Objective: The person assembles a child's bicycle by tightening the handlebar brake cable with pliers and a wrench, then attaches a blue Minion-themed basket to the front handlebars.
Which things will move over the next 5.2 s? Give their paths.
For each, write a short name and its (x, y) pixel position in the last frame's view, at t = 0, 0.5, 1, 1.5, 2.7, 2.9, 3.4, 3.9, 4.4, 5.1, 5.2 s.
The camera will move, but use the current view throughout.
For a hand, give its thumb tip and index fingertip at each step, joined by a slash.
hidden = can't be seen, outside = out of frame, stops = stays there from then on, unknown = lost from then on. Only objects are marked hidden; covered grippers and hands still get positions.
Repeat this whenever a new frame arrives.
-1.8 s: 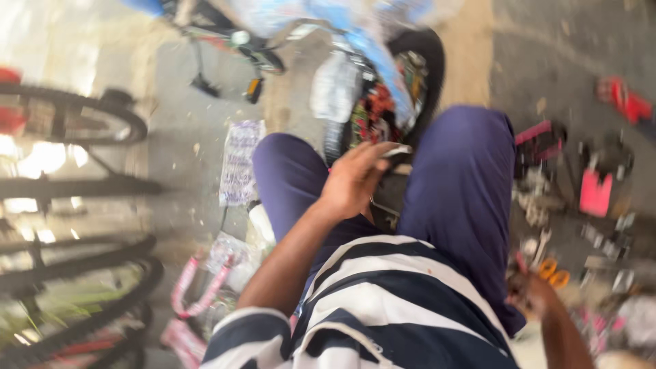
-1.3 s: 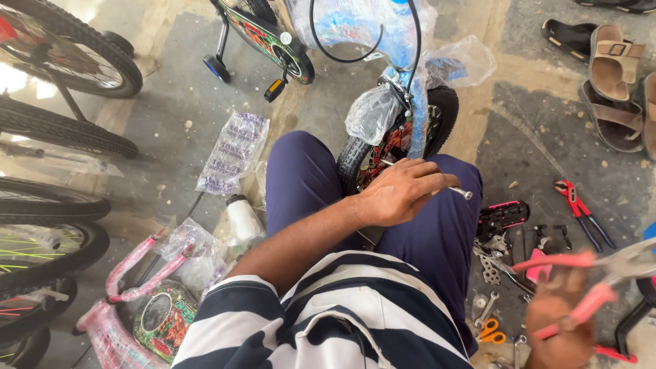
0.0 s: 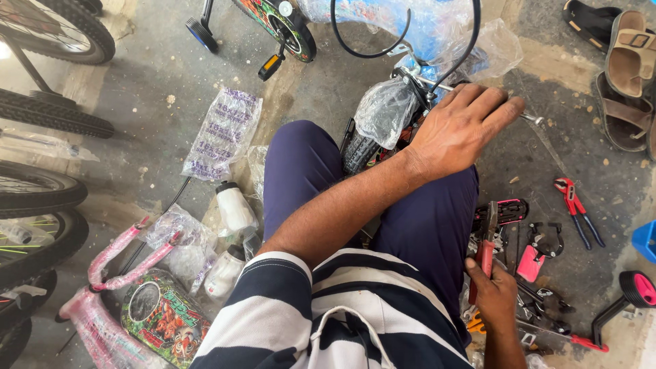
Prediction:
pliers with pink-red handles: (486, 246) (501, 227) (524, 155) (583, 198) (567, 161) (554, 132) (574, 156) (527, 136) (470, 292) hidden hidden
long thin metal socket wrench: (480, 100) (472, 103) (476, 106) (466, 102) (467, 96) (467, 91) (466, 89) (477, 89) (417, 216) (416, 232) (416, 232)
left hand: (489, 129)/(520, 97) (484, 132)/(516, 102) (481, 134)/(512, 104) (474, 130)/(505, 102) (475, 122)/(504, 87) (479, 117)/(503, 81) (478, 109)/(504, 77) (479, 112)/(512, 78) (412, 226)/(419, 218) (412, 187)/(401, 175) (412, 165)/(390, 146)
right hand: (470, 261)/(471, 270) (480, 241)/(485, 241) (484, 178)/(551, 162) (510, 182)/(610, 184) (504, 175)/(590, 159) (493, 160)/(574, 134) (503, 162)/(592, 149) (495, 164)/(542, 151) (466, 298)/(480, 278) (510, 149)/(510, 141) (473, 125)/(466, 121)

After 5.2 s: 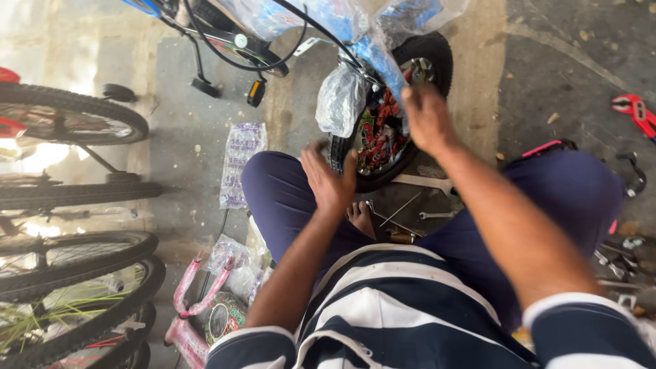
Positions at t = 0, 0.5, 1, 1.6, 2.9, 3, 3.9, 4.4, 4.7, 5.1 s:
blue child's bicycle wrapped in plastic: (333, 23) (330, 26) (351, 78) (280, 52) (259, 46) (264, 50) (340, 115) (328, 81) (293, 23) (290, 15)
small silver open-ended spanner: (436, 215) (436, 215) (436, 215) (436, 215) (436, 215) (436, 215) (436, 215) (407, 211) (394, 209) (217, 93)
left hand: (358, 155)/(331, 145) (358, 210)/(334, 196) (356, 173)/(319, 148) (335, 175)/(331, 162) (335, 92)/(321, 73) (338, 96)/(323, 73) (333, 98)/(322, 89) (325, 88)/(303, 68) (341, 78)/(339, 69) (342, 70)/(338, 61)
right hand: (409, 92)/(412, 89) (395, 86)/(397, 87) (394, 90)/(393, 91) (401, 161)/(407, 152) (300, 91)/(307, 82) (303, 95)/(314, 82) (438, 162)/(451, 161) (415, 242)/(416, 239) (401, 212)/(406, 210) (354, 80)/(364, 79)

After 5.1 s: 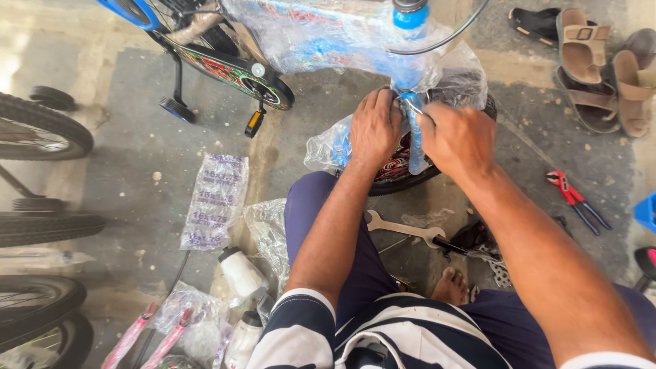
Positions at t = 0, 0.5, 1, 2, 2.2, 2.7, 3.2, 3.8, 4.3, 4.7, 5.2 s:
blue child's bicycle wrapped in plastic: (354, 46) (357, 44) (359, 43) (349, 47) (384, 50) (335, 59) (325, 65) (319, 59) (320, 45) stops
small silver open-ended spanner: (415, 109) (382, 94) (384, 94) (451, 189) (532, 184) (507, 96) (517, 32) (454, 47) (608, 193) hidden hidden
blue and black Minion basket: (647, 212) (647, 212) (647, 212) (647, 212) (647, 212) (647, 212) (647, 212) (647, 212) (647, 212) (647, 212) outside
left hand: (395, 103)/(391, 95) (398, 105)/(392, 98) (398, 101)/(394, 95) (631, 7)/outside (358, 33)/(337, 10) (150, 48)/(186, 43) (128, 44)/(173, 48) (115, 30)/(158, 32) (261, 148)/(259, 135) (319, 193)/(307, 183) (351, 207)/(328, 188)
right hand: (419, 114)/(425, 115) (407, 107)/(419, 97) (410, 108)/(419, 108) (430, 192)/(423, 184) (448, 141)/(458, 133) (413, 93)/(422, 81) (444, 42)/(438, 14) (418, 16)/(406, 18) (553, 207)/(554, 210) (528, 274)/(539, 276) (595, 251)/(611, 258)

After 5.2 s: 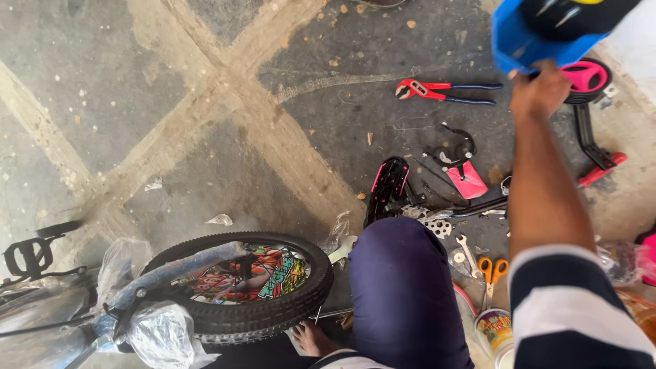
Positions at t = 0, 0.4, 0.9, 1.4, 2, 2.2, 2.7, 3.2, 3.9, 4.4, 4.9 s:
blue and black Minion basket: (554, 29) outside outside outside outside outside outside outside outside outside outside
left hand: (225, 332)/(201, 328) outside/(322, 325) outside/(217, 360) outside outside outside outside outside outside outside outside
right hand: (510, 73)/(531, 64) (430, 234)/(439, 224) (381, 307)/(370, 292) outside outside outside outside outside outside outside outside

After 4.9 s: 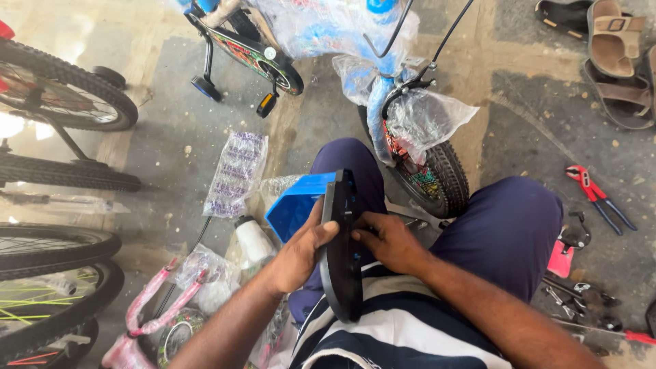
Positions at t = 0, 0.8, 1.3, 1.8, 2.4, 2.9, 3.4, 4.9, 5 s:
blue and black Minion basket: (323, 228) (326, 226) (328, 226) (329, 225) (327, 224) (333, 214) (367, 211) (335, 225) (336, 225)
left hand: (330, 223)/(341, 190) (342, 230)/(343, 193) (347, 232)/(343, 195) (345, 233)/(344, 196) (341, 231)/(340, 196) (306, 184)/(344, 185) (332, 203)/(322, 144) (320, 228)/(327, 227) (328, 232)/(329, 236)
right hand: (355, 235)/(355, 231) (361, 241)/(362, 237) (363, 239)/(362, 237) (362, 241)/(362, 233) (359, 241)/(359, 234) (374, 205)/(372, 196) (371, 181)/(366, 165) (366, 246)/(369, 229) (365, 244)/(367, 227)

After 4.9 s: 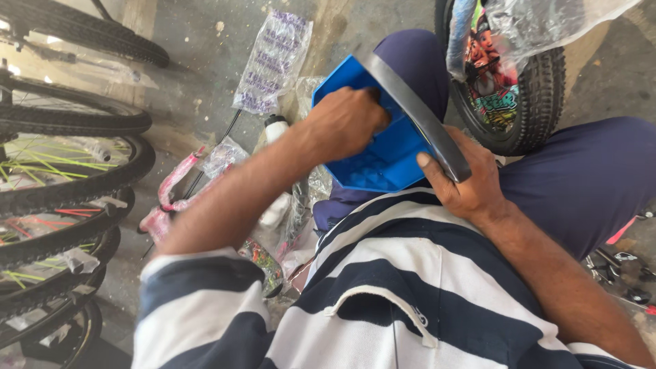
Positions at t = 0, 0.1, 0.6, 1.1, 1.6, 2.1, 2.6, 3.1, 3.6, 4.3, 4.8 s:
blue and black Minion basket: (387, 128) (387, 128) (396, 120) (572, 167) (623, 128) outside outside (381, 144) (358, 150) stops
left hand: (368, 128)/(374, 130) (375, 136)/(374, 141) (380, 152)/(377, 150) (353, 116)/(351, 113) (370, 81)/(368, 80) outside (404, 11)/(412, 4) (386, 179)/(373, 169) (392, 138)/(395, 140) (404, 152)/(402, 150) (404, 153)/(401, 149)
right hand: (421, 157)/(427, 139) (420, 155)/(426, 136) (433, 142)/(439, 138) (597, 165)/(605, 166) outside unknown

